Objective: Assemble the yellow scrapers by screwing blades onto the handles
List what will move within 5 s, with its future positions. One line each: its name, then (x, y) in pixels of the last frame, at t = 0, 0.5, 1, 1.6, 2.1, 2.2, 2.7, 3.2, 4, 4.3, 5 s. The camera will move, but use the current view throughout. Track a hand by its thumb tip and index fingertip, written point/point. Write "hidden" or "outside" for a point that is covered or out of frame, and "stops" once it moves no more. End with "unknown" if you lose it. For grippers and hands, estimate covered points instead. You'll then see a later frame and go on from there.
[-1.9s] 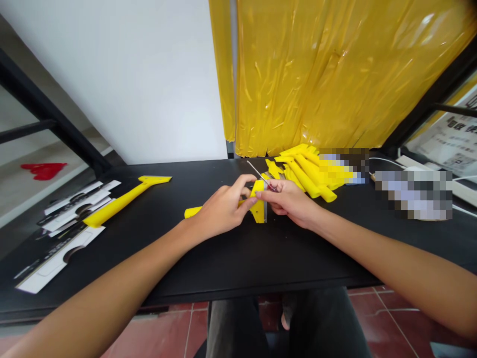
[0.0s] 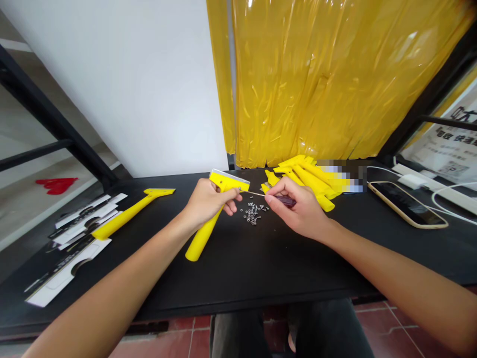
yellow scraper with blade: (212, 214) (211, 215) (209, 212) (209, 209) (222, 190) (222, 190) (210, 218) (216, 221) (217, 227) stops
small screwdriver: (271, 197) (271, 197) (268, 195) (263, 192) (263, 197) (261, 196) (265, 196) (265, 198) (268, 196) stops
left hand: (243, 192)/(241, 197) (241, 192)/(240, 199) (238, 194)/(236, 199) (234, 188)/(231, 194) (233, 188)/(236, 186) (234, 188)/(236, 188) (236, 197)/(234, 205) (243, 199)/(241, 204) (241, 202)/(243, 207) stops
right hand: (268, 199)/(271, 202) (269, 200)/(272, 202) (267, 197)/(271, 199) (259, 198)/(271, 206) (260, 200)/(268, 209) (261, 197)/(265, 210) (265, 196)/(267, 203) (262, 200)/(264, 198) (267, 200)/(265, 196) (267, 198)/(271, 192) (266, 196)/(272, 195)

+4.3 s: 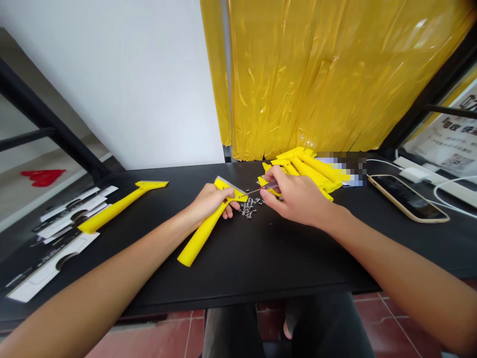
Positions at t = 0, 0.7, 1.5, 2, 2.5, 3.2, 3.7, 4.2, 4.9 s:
yellow scraper with blade: (211, 220) (212, 218) (211, 218) (212, 217) (214, 214) (209, 206) (210, 203) (204, 204) (213, 213)
small screwdriver: (264, 187) (265, 186) (264, 185) (264, 183) (267, 182) (264, 184) (263, 185) (280, 179) (271, 210)
left hand: (236, 197)/(240, 202) (237, 196)/(239, 201) (234, 193)/(237, 203) (234, 191)/(237, 202) (233, 190)/(237, 200) (233, 181)/(230, 184) (233, 177)/(229, 180) (201, 151)/(216, 178) (239, 182)/(232, 187)
right hand: (263, 191)/(267, 184) (262, 188)/(268, 188) (265, 190)/(266, 187) (263, 187)/(267, 186) (265, 177)/(278, 192) (267, 185)/(270, 192) (265, 179)/(267, 196) (264, 176)/(279, 184) (257, 205)/(256, 202)

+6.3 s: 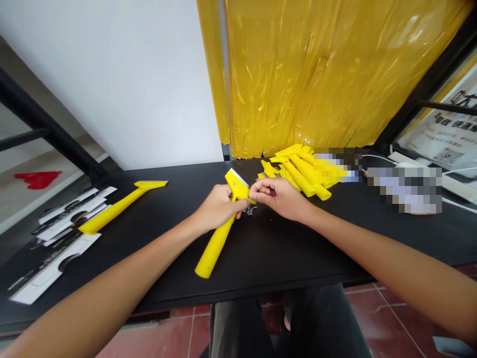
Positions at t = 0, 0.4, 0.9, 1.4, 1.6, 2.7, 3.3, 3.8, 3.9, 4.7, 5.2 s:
yellow scraper with blade: (223, 225) (223, 226) (223, 226) (234, 195) (238, 191) (212, 200) (216, 199) (217, 200) (217, 200) (224, 212) (228, 217)
small screwdriver: (272, 191) (272, 190) (276, 184) (278, 180) (278, 178) (282, 174) (284, 169) (281, 169) (281, 169) (281, 159) (277, 164)
left hand: (250, 204)/(243, 211) (251, 205)/(244, 209) (254, 204)/(246, 210) (242, 197)/(240, 175) (241, 200)/(253, 190) (232, 176)/(221, 177) (234, 176)/(226, 176) (235, 177)/(226, 177) (235, 178)/(226, 178) (248, 188)/(245, 190) (253, 193)/(249, 195)
right hand: (250, 197)/(252, 200) (249, 198)/(254, 199) (250, 198)/(254, 196) (251, 193)/(267, 197) (252, 192)/(272, 192) (272, 173)/(280, 175) (275, 161)/(285, 169) (273, 164)/(282, 171) (273, 163)/(282, 170) (291, 143)/(288, 153) (285, 152)/(283, 158)

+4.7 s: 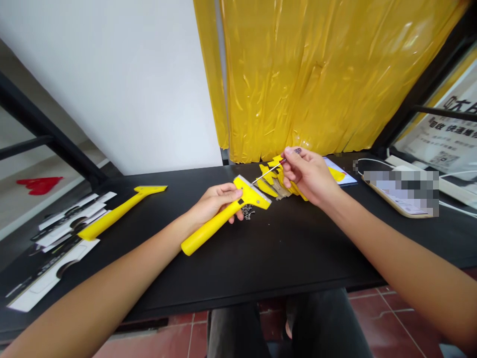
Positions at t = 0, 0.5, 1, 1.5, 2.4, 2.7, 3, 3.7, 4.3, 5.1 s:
yellow scraper with blade: (223, 217) (226, 222) (226, 221) (226, 220) (223, 219) (223, 219) (224, 218) (223, 216) (216, 213) (210, 214)
small screwdriver: (278, 165) (274, 170) (273, 170) (273, 170) (275, 172) (274, 174) (275, 174) (270, 185) (264, 180) (260, 184)
left hand: (246, 193)/(243, 195) (251, 198)/(247, 199) (251, 198)/(248, 199) (251, 194)/(249, 197) (250, 194)/(244, 197) (249, 194)/(242, 196) (249, 194)/(243, 196) (247, 191)/(239, 192) (236, 184)/(229, 188) (232, 184)/(229, 184)
right hand: (287, 149)/(284, 159) (281, 158)/(280, 164) (279, 159)/(279, 165) (278, 160)/(277, 166) (278, 166)/(279, 169) (277, 167)/(278, 171) (276, 168)/(278, 171) (264, 189)/(272, 187) (265, 182)/(268, 181) (258, 187)/(263, 187)

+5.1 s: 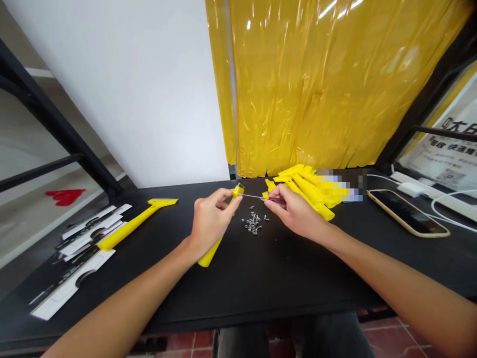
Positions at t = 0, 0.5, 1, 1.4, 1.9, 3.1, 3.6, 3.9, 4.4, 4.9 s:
yellow scraper with blade: (221, 228) (219, 222) (222, 218) (221, 215) (221, 215) (223, 216) (225, 207) (229, 208) (228, 208) (195, 206)
small screwdriver: (268, 199) (265, 201) (265, 201) (266, 198) (266, 203) (265, 200) (264, 201) (266, 202) (263, 205) (272, 189)
left hand: (241, 199)/(238, 199) (238, 200)/(238, 195) (238, 201)/(239, 194) (237, 199)/(237, 193) (238, 198)/(237, 192) (238, 199)/(238, 188) (236, 199)/(240, 189) (239, 202)/(242, 191) (237, 203)/(245, 190) (212, 187)/(212, 181)
right hand: (266, 202)/(270, 202) (264, 203)/(268, 206) (265, 202)/(268, 209) (266, 200)/(269, 202) (267, 197)/(268, 213) (266, 201)/(269, 213) (263, 204)/(266, 208) (268, 204)/(264, 211) (265, 206)/(272, 215) (270, 192)/(271, 202)

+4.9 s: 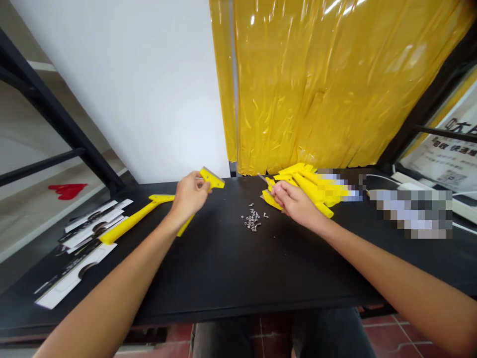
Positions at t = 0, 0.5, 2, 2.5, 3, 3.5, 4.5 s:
yellow scraper with blade: (195, 203) (158, 210) (163, 210) stops
small screwdriver: (272, 187) hidden (258, 216) (275, 202) (283, 191) (287, 196) (295, 187)
yellow scraper handle: hidden (311, 188) (255, 219) (235, 244) (228, 227) (229, 228) (230, 234)
left hand: (213, 184)/(213, 178) (185, 192)/(180, 190) (248, 195)/(249, 199) (257, 224)/(265, 230) (242, 189)/(248, 206) (246, 196)/(248, 215) (256, 208)/(251, 216)
right hand: (271, 191)/(272, 201) (294, 189)/(303, 183) (248, 230)/(258, 226) (258, 211)/(261, 211) (277, 191)/(279, 201) (282, 201)/(289, 203) (280, 191)/(293, 200)

